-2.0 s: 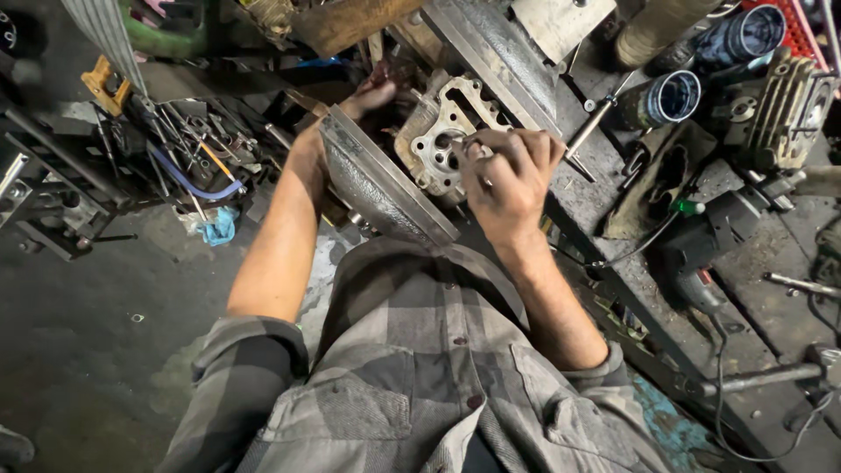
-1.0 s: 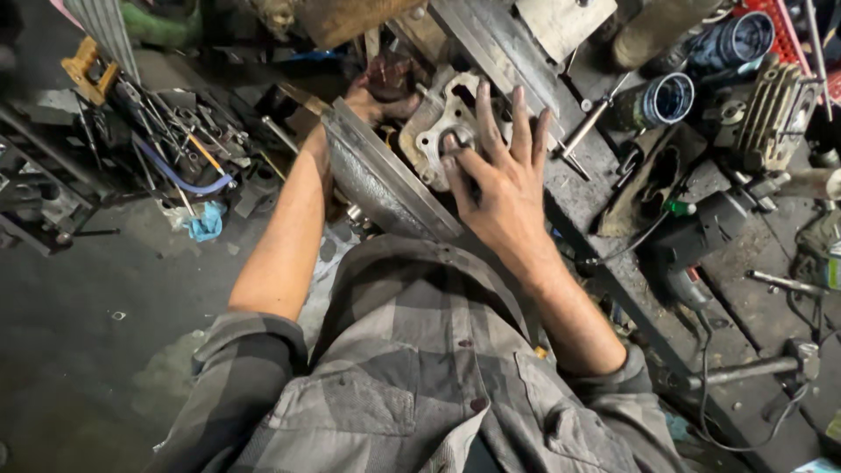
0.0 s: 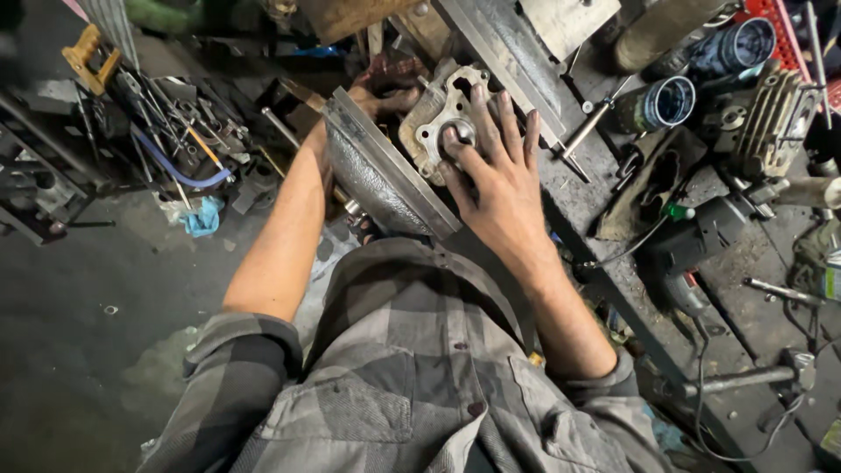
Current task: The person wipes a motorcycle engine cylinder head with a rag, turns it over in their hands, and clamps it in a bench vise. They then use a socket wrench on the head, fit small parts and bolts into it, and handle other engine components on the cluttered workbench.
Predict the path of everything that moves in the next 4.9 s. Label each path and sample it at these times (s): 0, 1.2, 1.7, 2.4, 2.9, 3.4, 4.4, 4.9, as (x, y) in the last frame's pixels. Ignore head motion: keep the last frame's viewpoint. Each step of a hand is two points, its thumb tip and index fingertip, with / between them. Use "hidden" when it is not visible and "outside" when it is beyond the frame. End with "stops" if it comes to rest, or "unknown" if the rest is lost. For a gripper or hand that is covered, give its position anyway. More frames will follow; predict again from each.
engine valve: (456, 135) (450, 132) hidden hidden (577, 23) stops
steel vise handle bar: (282, 130) (282, 130) (282, 130) (282, 130) (282, 130) (282, 130) (282, 130) (338, 168)
left hand: (410, 114)/(421, 84) (416, 97)/(419, 64) (408, 94)/(425, 71) (324, 80)/(338, 76) (355, 97)/(351, 87) (406, 215)/(399, 215) (329, 214)/(303, 217) (336, 129)/(341, 113)
right hand: (445, 171)/(448, 144) (441, 165)/(448, 146) (439, 148)/(452, 125) (643, 149)/(647, 133) (579, 50)/(594, 21) (526, 178)/(525, 169) (460, 250)/(455, 242) (423, 280)/(424, 266)

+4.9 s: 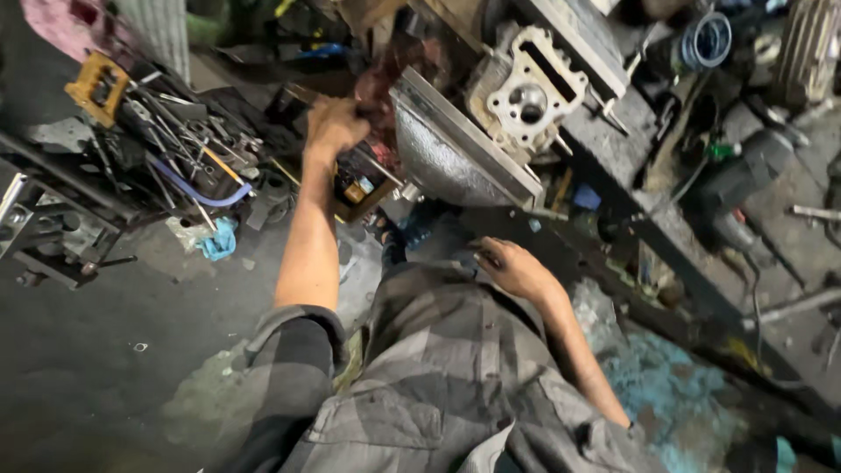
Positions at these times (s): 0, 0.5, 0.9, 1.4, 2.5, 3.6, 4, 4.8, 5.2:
aluminium cylinder head with studs: (528, 95) (528, 95) (528, 95) (528, 95) (618, 199) (555, 135) (542, 122) (541, 96) (525, 96)
steel vise handle bar: (372, 160) (426, 209) (450, 231) hidden hidden hidden hidden hidden hidden
left hand: (368, 120)/(368, 103) (464, 181)/(492, 185) (479, 260)/(470, 227) (384, 139)/(393, 142) (559, 222)/(538, 164) (546, 182)/(504, 145) (527, 179)/(496, 147) (447, 227)/(457, 221) (377, 183)/(394, 177)
right hand: (476, 258)/(473, 245) (506, 233)/(505, 218) (538, 193)/(531, 177) (554, 131)/(525, 143) (604, 175)/(591, 169) (559, 103)/(550, 84) (558, 96)/(544, 84) (531, 123)/(515, 104) (533, 125)/(526, 112)

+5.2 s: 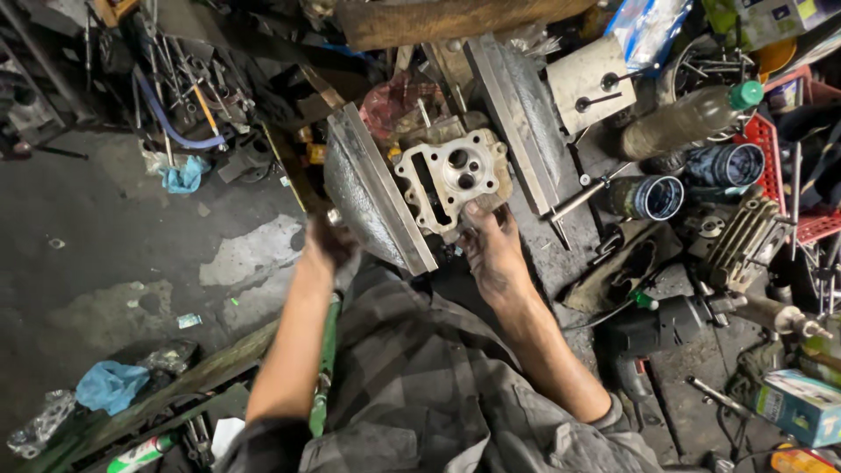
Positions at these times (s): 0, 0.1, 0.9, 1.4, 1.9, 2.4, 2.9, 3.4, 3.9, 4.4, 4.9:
dirty olive-grey rag: (624, 267) (624, 267) (624, 267) (624, 267) (624, 267) (624, 267) (617, 275) (611, 272) (569, 307) (618, 280) (664, 299)
steel vise handle bar: hidden hidden hidden hidden hidden (313, 209) (401, 298) (401, 298) hidden hidden hidden
grey sliding vise jaw: (372, 192) (374, 192) (374, 191) (376, 213) (381, 172) (371, 182) stops
left hand: (330, 192)/(351, 194) (304, 145)/(337, 157) (389, 195)/(402, 185) (325, 155)/(351, 138) (201, 161)/(257, 158) (236, 55)/(246, 85) (316, 174)/(311, 174) (551, 321)/(564, 292) (585, 283)/(592, 277) (603, 394)/(662, 324) (639, 401)/(689, 311)
right hand: (473, 205)/(479, 190) (474, 205)/(480, 191) (474, 203)/(475, 190) (478, 234)/(488, 223) (470, 224)/(489, 209) (488, 254)/(479, 238) (589, 275)/(625, 247) (616, 274)/(630, 267) (636, 337)/(630, 314) (618, 316)/(608, 273) (660, 376)/(675, 294)

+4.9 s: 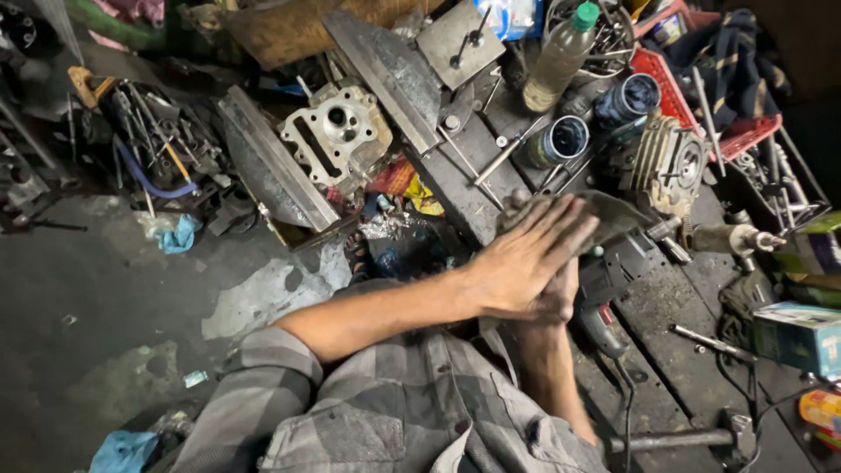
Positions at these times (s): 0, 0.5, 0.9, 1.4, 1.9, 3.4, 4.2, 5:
engine valve: (459, 55) (459, 55) (459, 55) (459, 55) (459, 55) (400, 279) (396, 263) (432, 224)
dirty olive-grey rag: (578, 223) (628, 250) (547, 265) (605, 239) hidden (564, 218) stops
left hand: (571, 325)/(590, 221) (533, 311)/(586, 281) (532, 279)/(538, 286) (442, 297)/(458, 283) (329, 224)/(319, 207) (407, 283)/(420, 274) (397, 266)/(415, 262) (442, 228)/(443, 223)
right hand: (576, 289)/(582, 214) (649, 241)/(630, 223) (562, 242)/(559, 213) (605, 221)/(622, 206) (462, 114)/(456, 96) (537, 158)/(564, 152) (533, 158)/(561, 155) (551, 221)/(480, 169)

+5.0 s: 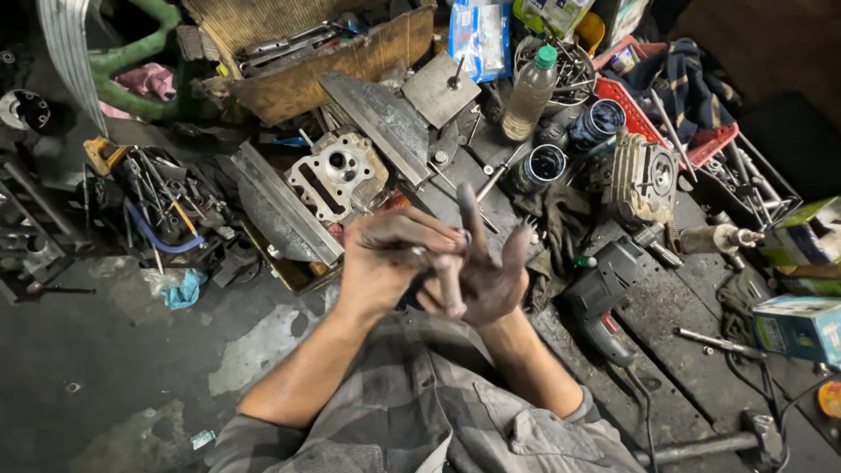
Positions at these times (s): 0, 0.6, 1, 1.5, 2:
engine valve: (431, 250) (410, 233) (429, 238) (425, 240) (440, 246)
left hand: (440, 249)/(441, 243) (422, 235)/(414, 237) (433, 238)/(408, 240) (429, 239)/(403, 240) (442, 248)/(412, 247)
right hand: (540, 234)/(469, 193) (456, 281)/(445, 215) (475, 258)/(458, 193) (464, 276)/(451, 213) (441, 281)/(467, 202)

